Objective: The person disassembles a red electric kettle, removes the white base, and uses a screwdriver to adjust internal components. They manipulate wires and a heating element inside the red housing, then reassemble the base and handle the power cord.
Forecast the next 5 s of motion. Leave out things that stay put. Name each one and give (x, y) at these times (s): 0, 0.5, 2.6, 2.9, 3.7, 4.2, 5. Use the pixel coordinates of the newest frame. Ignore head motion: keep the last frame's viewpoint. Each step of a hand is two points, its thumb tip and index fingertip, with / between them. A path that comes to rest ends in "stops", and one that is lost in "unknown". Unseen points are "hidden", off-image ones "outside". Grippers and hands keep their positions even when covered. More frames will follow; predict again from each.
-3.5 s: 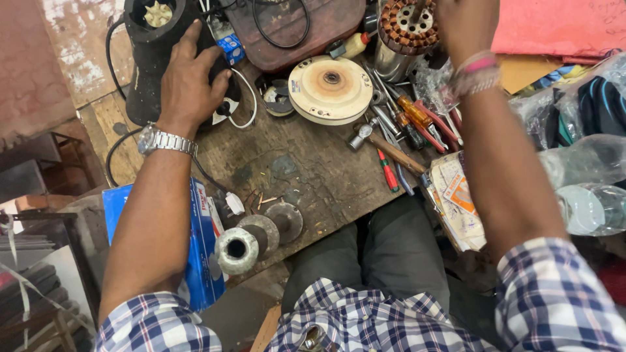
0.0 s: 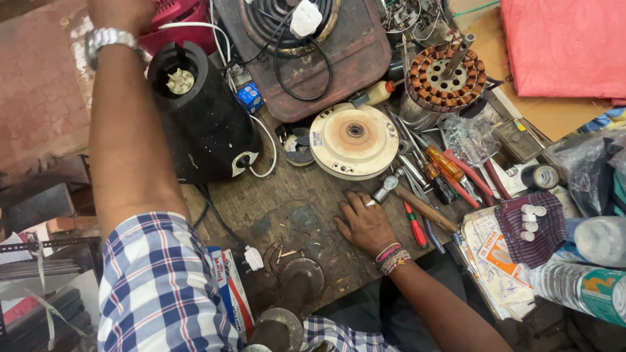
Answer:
red plastic appliance housing with motor and wires: (181, 24) (181, 24) (181, 24) (175, 27) (151, 26) (99, 28) (105, 60)
pink plastic vented base cover: (170, 10) (153, 18) hidden (227, 12) (227, 12) (227, 12) hidden
left hand: (158, 15)/outside (162, 43)/(126, 13) unknown

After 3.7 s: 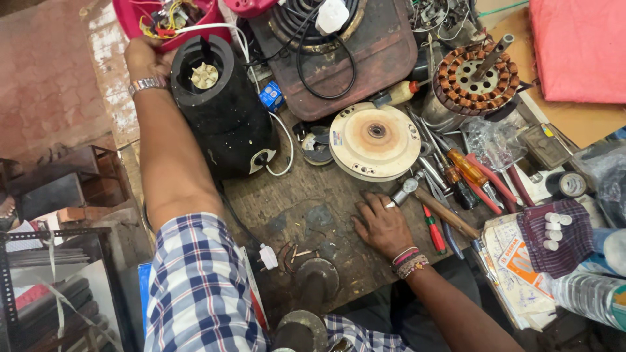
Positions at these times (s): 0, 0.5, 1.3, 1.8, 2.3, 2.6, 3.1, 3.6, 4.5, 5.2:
red plastic appliance housing with motor and wires: (171, 15) (120, 15) (133, 51) (153, 105) (240, 149) (313, 188) (338, 209) (361, 222) (360, 205) (362, 212)
white wire with red sleeve: hidden hidden hidden hidden (241, 204) (282, 260) (320, 279) (316, 264) (310, 230) (304, 236)
left hand: (156, 35)/(158, 27) (115, 33)/(100, 27) unknown
right hand: (354, 220)/(359, 203) (354, 219)/(360, 203) (354, 216)/(361, 201) (357, 216)/(364, 202) (369, 219)/(372, 204) (421, 204)/(425, 172) (381, 258)/(381, 230) (379, 299)/(373, 279) (422, 279)/(425, 263) (375, 194)/(383, 174)

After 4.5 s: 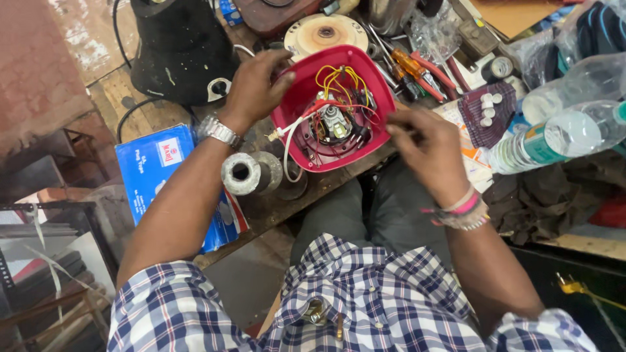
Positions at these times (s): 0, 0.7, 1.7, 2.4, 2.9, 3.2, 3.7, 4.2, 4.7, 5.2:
white wire with red sleeve: (291, 132) (286, 138) (293, 116) (296, 115) (298, 117) (292, 107) (230, 92) hidden hidden hidden
left hand: (295, 80)/(291, 62) (303, 128)/(302, 113) (305, 128)/(306, 109) (305, 126)/(307, 108) (302, 135)/(305, 115) (302, 123)/(308, 110) (215, 11)/(230, 23) (259, 48)/(248, 33) (311, 136)/(316, 131) (272, 61)/(266, 67)
right hand: (388, 133)/(389, 121) (343, 87)/(347, 67) (376, 50)/(372, 43) (377, 49)/(374, 43) (375, 50)/(372, 44) (375, 50)/(371, 45) (372, 49)/(370, 43) (367, 48)/(365, 43) (371, 44)/(369, 40) (369, 49)/(367, 46)

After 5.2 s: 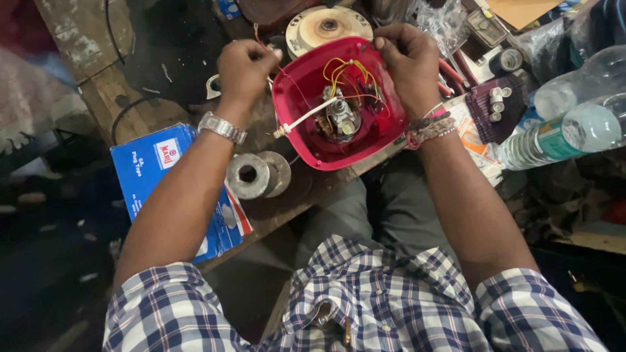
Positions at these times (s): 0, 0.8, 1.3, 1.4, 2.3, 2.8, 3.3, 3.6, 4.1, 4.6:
left hand: (277, 53)/(271, 59) (283, 51)/(283, 46) (310, 84)/(303, 75) (303, 77)/(298, 71) (301, 83)/(300, 63) (328, 108)/(325, 91) (321, 98)/(325, 67) (319, 97)/(330, 62) (318, 109)/(313, 92) (298, 80)/(305, 64)
right hand: (378, 40)/(376, 37) (463, 55)/(463, 55) (451, 82)/(458, 73) (440, 75)/(444, 65) (346, 81)/(346, 68) (348, 73)/(346, 64) (345, 73)/(346, 62) (345, 67)/(347, 65) (350, 56)/(355, 50) (343, 63)/(351, 54)

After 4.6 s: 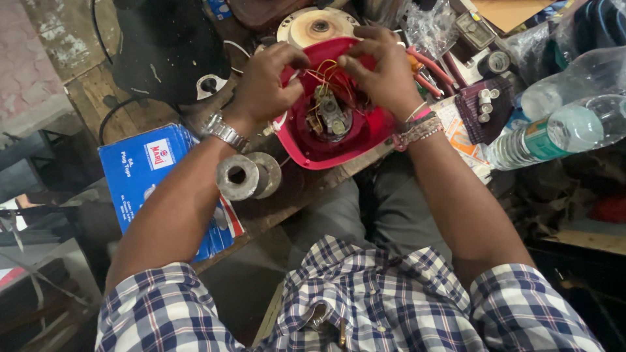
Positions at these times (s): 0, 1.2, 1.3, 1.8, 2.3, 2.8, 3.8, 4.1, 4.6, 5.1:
thin grey wire: hidden hidden hidden hidden (310, 50) (283, 60) (243, 51) (294, 23) (309, 23) (309, 23)
left hand: (296, 80)/(303, 64) (312, 91)/(320, 70) (313, 88)/(319, 67) (312, 67)/(307, 64) (304, 58)/(295, 64) (256, 39)/(253, 8) (239, 55)/(229, 37) (285, 68)/(293, 48) (306, 108)/(319, 84) (309, 107)/(321, 84)
right hand: (341, 64)/(349, 55) (331, 93)/(325, 80) (331, 84)/(329, 74) (345, 67)/(344, 55) (337, 78)/(344, 70) (338, 75)/(342, 70) (353, 73)/(355, 65) (344, 172)/(344, 144) (348, 165)/(352, 156) (259, 224)/(252, 165)

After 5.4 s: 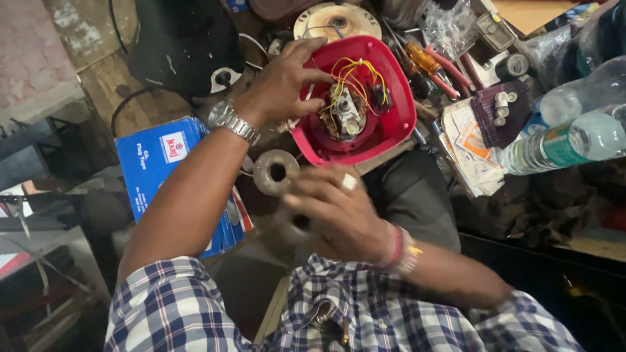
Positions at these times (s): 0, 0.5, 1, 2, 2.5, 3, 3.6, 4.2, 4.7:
red plastic appliance housing with motor and wires: (352, 102) (350, 100) (351, 100) (353, 87) stops
metal pipe stand with thick silver rim: (301, 221) (370, 208) hidden hidden hidden hidden hidden hidden hidden
dark metal pipe stand with flat flange: (277, 173) (277, 173) (277, 173) (277, 173) (277, 173) (286, 159) (252, 80) (225, 78) (198, 61)
left hand: (318, 105)/(330, 80) (315, 102)/(326, 79) (319, 104)/(330, 81) (321, 96)/(329, 78) (275, 14)/outside outside/(216, 1) outside outside (298, 67)/(292, 40)
right hand: (296, 231)/(289, 192) (373, 196)/(379, 185) (351, 172)/(353, 161) (343, 167)/(339, 160) (348, 206)/(337, 191) (268, 168)/(274, 147) (228, 103)/(239, 80) (238, 121)/(247, 95) (244, 113)/(241, 105)

